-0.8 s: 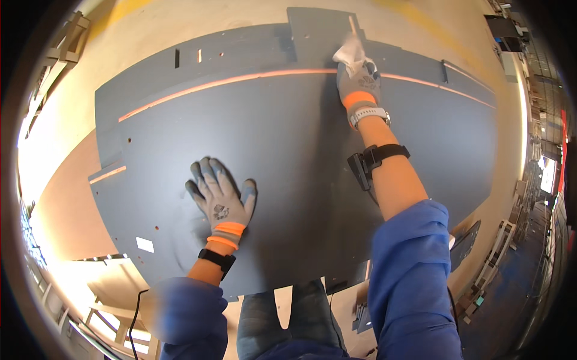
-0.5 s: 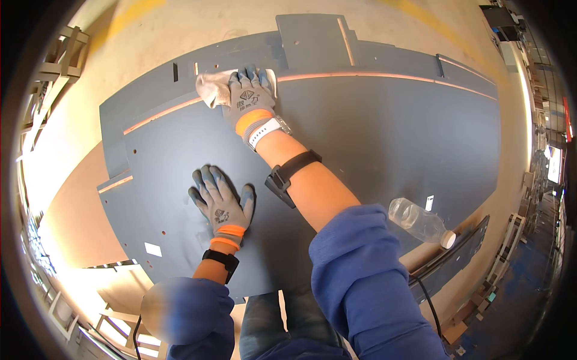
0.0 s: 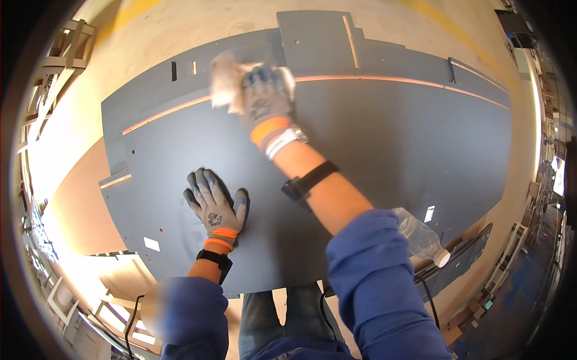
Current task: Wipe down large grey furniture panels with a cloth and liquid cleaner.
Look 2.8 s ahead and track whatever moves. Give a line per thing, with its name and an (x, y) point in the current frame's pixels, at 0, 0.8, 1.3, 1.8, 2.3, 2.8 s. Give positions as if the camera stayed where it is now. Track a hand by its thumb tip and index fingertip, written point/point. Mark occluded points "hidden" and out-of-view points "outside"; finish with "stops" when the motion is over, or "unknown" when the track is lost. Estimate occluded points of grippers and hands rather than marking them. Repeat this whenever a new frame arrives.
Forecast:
white cleaning cloth: (243, 83) (301, 60) (170, 112) (161, 109) (206, 193) (238, 219)
left hand: (237, 193)/(206, 171) (242, 193)/(208, 172) (250, 197)/(226, 176) (168, 204)/(139, 198) (166, 208)/(145, 201) (158, 278)/(153, 253)
right hand: (255, 83)/(259, 66) (304, 74)/(314, 66) (185, 105)/(193, 93) (162, 118)/(166, 97) (214, 189)/(212, 181) (236, 203)/(231, 211)

